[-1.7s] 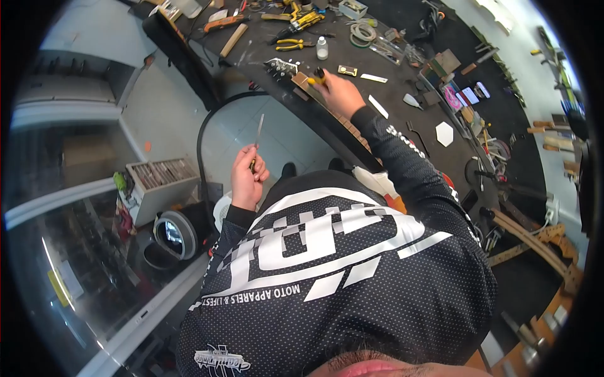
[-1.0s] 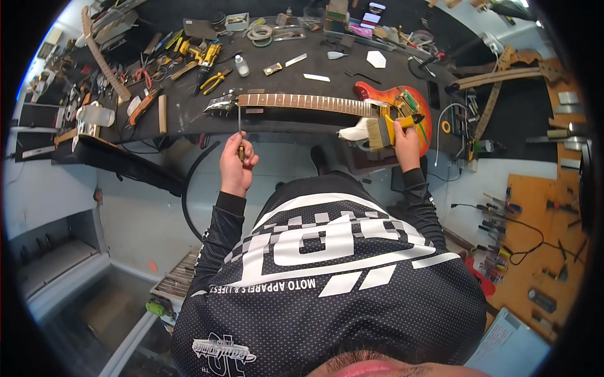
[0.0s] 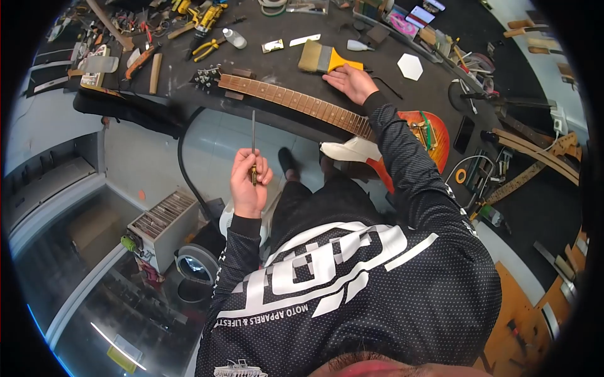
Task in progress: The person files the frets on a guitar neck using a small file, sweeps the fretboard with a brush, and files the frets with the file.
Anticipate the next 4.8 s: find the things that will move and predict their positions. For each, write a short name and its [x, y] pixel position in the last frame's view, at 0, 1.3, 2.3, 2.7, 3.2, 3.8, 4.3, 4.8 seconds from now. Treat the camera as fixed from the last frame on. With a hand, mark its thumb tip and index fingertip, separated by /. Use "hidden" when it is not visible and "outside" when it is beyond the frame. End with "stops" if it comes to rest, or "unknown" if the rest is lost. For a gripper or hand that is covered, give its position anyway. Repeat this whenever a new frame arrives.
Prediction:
small metal file with yellow-black handle: [254, 146] [320, 120] [323, 114] [322, 118] [316, 131] [313, 137] [315, 134] [324, 112]
left hand: [251, 154]/[256, 153] [314, 135]/[316, 127] [316, 131]/[320, 124] [314, 135]/[318, 128] [313, 141]/[317, 133] [306, 149]/[311, 142] [311, 143]/[315, 136] [316, 131]/[321, 122]
right hand: [344, 64]/[332, 67] [344, 131]/[327, 117] [342, 129]/[326, 117] unknown

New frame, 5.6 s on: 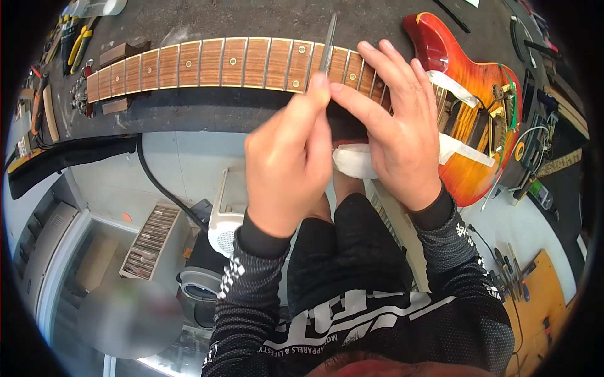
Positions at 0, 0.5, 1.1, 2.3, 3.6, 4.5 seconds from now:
small metal file with yellow-black handle: [325, 62] [312, 121] [318, 94] [337, 155] [321, 118] [327, 83]
left hand: [314, 122]/[322, 86] [304, 153]/[314, 125] [307, 140]/[318, 107] [324, 188]/[328, 169] [311, 160]/[322, 124] [316, 145]/[327, 110]
right hand: [369, 110]/[335, 87] [369, 110]/[337, 88] [364, 115]/[337, 87] [374, 130]/[360, 110] [384, 112]/[338, 87] unknown

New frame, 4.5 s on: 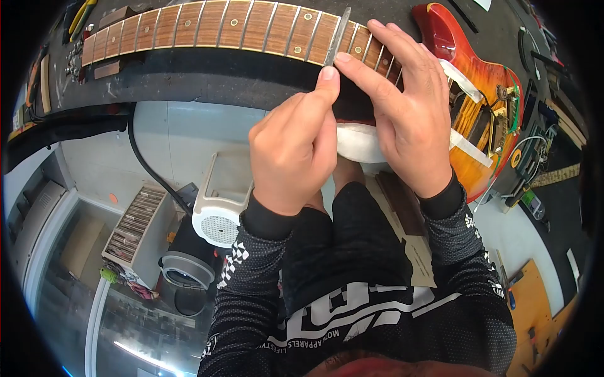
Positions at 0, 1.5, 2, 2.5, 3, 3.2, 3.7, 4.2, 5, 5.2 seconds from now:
small metal file with yellow-black handle: [331, 56] [316, 114] [333, 52] [315, 112] [332, 56] [307, 124] [332, 58] [319, 102] [339, 35] [323, 93]
left hand: [313, 121]/[329, 81] [300, 154]/[316, 120] [315, 114]/[332, 73] [300, 149]/[315, 118] [311, 122]/[329, 82] [295, 160]/[308, 130] [311, 120]/[329, 76] [309, 140]/[324, 102] [323, 100]/[337, 62] [310, 130]/[327, 92]

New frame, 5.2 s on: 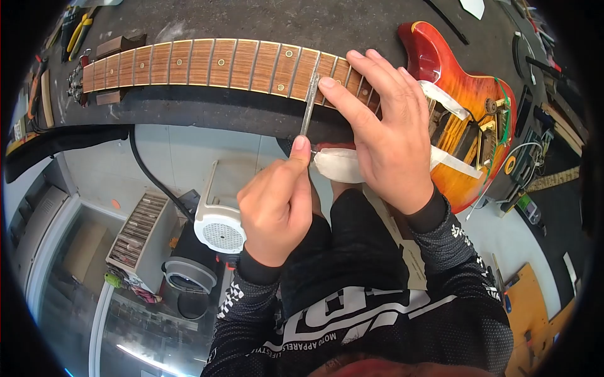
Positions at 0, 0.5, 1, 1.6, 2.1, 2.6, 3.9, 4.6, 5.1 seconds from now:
small metal file with yellow-black handle: [306, 124] [321, 63] [307, 118] [308, 116] [319, 67] [307, 115] [315, 80] [303, 143] [297, 159]
left hand: [296, 157]/[308, 126] [306, 124]/[318, 93] [300, 154]/[310, 126] [301, 151]/[311, 121] [305, 133]/[316, 96] [299, 149]/[311, 116] [302, 132]/[315, 107] [290, 179]/[300, 154] [286, 187]/[293, 168]
right hand: [367, 116]/[327, 83] [359, 117]/[329, 79] [360, 117]/[331, 78] [359, 117]/[330, 80] [359, 116]/[331, 79] [359, 116]/[331, 80] [359, 117]/[330, 81] [360, 119]/[331, 83] [350, 121]/[328, 78]

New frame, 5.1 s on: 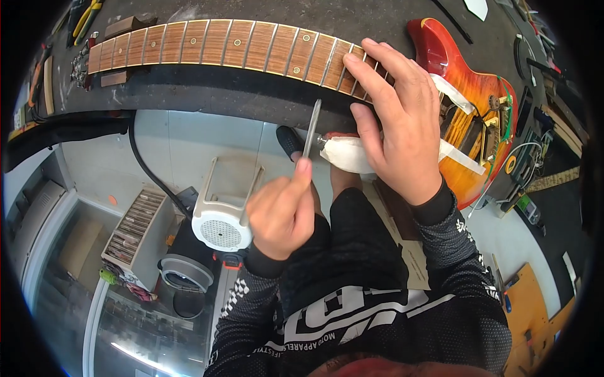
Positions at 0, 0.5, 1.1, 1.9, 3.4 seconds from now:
small metal file with yellow-black handle: [308, 146] [239, 144] [321, 113] [322, 118] [334, 87]
left hand: [295, 175]/[305, 154] [234, 161]/[252, 130] [310, 147]/[315, 129] [316, 142]/[322, 125] [321, 129]/[329, 111]
right hand: [362, 108]/[345, 63] [366, 105]/[353, 58] [385, 114]/[353, 85] [382, 110]/[350, 85] [381, 109]/[349, 84]

